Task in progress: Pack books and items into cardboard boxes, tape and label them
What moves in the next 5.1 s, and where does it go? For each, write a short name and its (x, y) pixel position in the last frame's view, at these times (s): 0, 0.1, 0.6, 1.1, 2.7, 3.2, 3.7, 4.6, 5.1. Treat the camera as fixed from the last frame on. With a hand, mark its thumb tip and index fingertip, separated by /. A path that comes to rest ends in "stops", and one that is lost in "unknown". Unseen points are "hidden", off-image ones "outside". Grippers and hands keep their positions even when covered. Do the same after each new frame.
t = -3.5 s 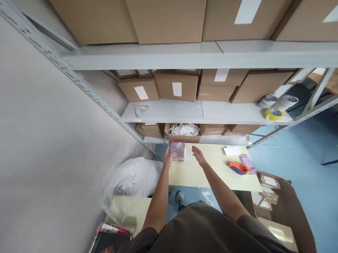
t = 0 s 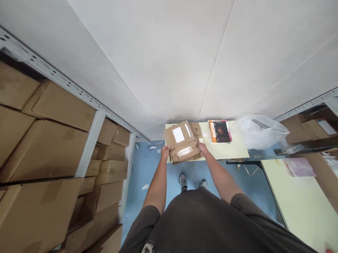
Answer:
brown cardboard box with white label: hidden hidden hidden hidden (202, 137) (203, 134) (204, 123) (247, 136) outside
left hand: (171, 146)/(169, 147) (171, 146)/(169, 147) (174, 149)/(171, 147) (174, 150)/(169, 148) (180, 146)/(173, 138) (188, 153)/(183, 140) unknown
right hand: (197, 143)/(196, 145) (197, 141)/(196, 144) (198, 147)/(198, 144) (197, 149)/(195, 146) (206, 142)/(207, 140) (209, 137)/(209, 136) (221, 134)/(220, 128) (272, 164)/(272, 149) outside

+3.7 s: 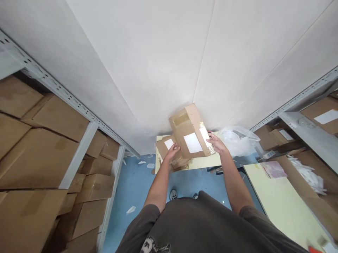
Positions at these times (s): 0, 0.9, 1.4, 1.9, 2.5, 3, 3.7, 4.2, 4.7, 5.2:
brown cardboard box with white label: (191, 132) (229, 142) (323, 190) (305, 192) (311, 202) (317, 203) (309, 204) (299, 204) (293, 203) (293, 203)
right hand: (205, 140)/(205, 136) (247, 163)/(246, 151) (329, 223)/(332, 213) (295, 206)/(301, 203) (319, 232)/(324, 228) (336, 229)/(327, 222) (333, 225)/(316, 217) (307, 218)/(325, 228) (305, 217)/(310, 217) outside

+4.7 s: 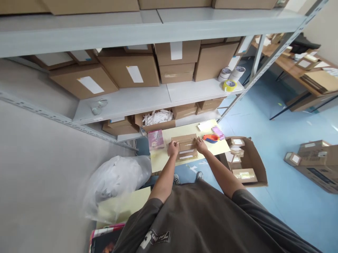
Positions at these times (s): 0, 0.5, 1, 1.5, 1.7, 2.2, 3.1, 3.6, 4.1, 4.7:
orange and blue tape dispenser: (211, 138) (211, 138) (208, 136) (209, 132) (201, 134) (195, 141) (193, 140) stops
left hand: (178, 143)/(176, 142) (176, 141)/(171, 140) (177, 141)/(171, 137) (178, 140)/(172, 137) (177, 140)/(173, 137) (176, 141)/(172, 138) (177, 140)/(178, 141) (171, 145)/(173, 146) (177, 144)/(173, 141) (184, 154)/(180, 137)
right hand: (194, 144)/(193, 138) (217, 136)/(215, 128) (213, 140)/(210, 137) (211, 136)/(211, 133) (203, 138)/(203, 134) (195, 144)/(197, 142) (194, 143)/(197, 141) (191, 142)/(194, 140) stops

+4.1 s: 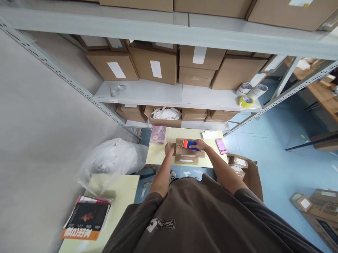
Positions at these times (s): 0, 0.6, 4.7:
brown cardboard box with white label: (186, 153) (189, 153) (190, 141)
orange and blue tape dispenser: (191, 145) (190, 145) (215, 155)
left hand: (176, 145)/(173, 140) (179, 156)/(181, 138) (174, 150)/(169, 142)

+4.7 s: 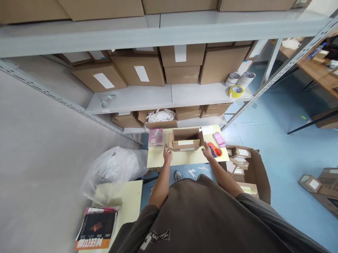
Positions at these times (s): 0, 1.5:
left hand: (172, 150)/(166, 143) (180, 150)/(180, 150)

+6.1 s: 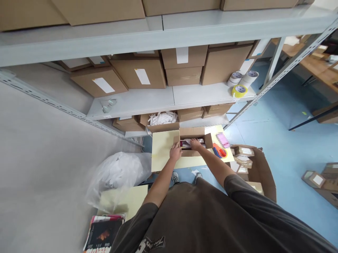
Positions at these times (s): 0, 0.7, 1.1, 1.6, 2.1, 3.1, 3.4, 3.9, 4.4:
brown cardboard box with white label: (192, 143) (191, 143) (193, 143) (183, 141) (182, 139) (182, 143) (188, 146) stops
orange and blue tape dispenser: (219, 150) (219, 150) (219, 150) (219, 150) (219, 150) (219, 150) (219, 150) (220, 147) (219, 142)
left hand: (182, 152)/(183, 149) (176, 145)/(171, 139) (180, 160)/(184, 146) (174, 152)/(173, 146) (175, 144)/(171, 130) (173, 141)/(172, 139) (181, 143)/(179, 141) (181, 142)/(178, 139) unknown
right hand: (190, 147)/(188, 140) (202, 143)/(203, 135) (206, 146)/(207, 142) (191, 149)/(192, 143) (191, 144)/(192, 128) (198, 138)/(198, 131) (220, 142)/(222, 135) (216, 152)/(216, 149) (216, 146)/(217, 143)

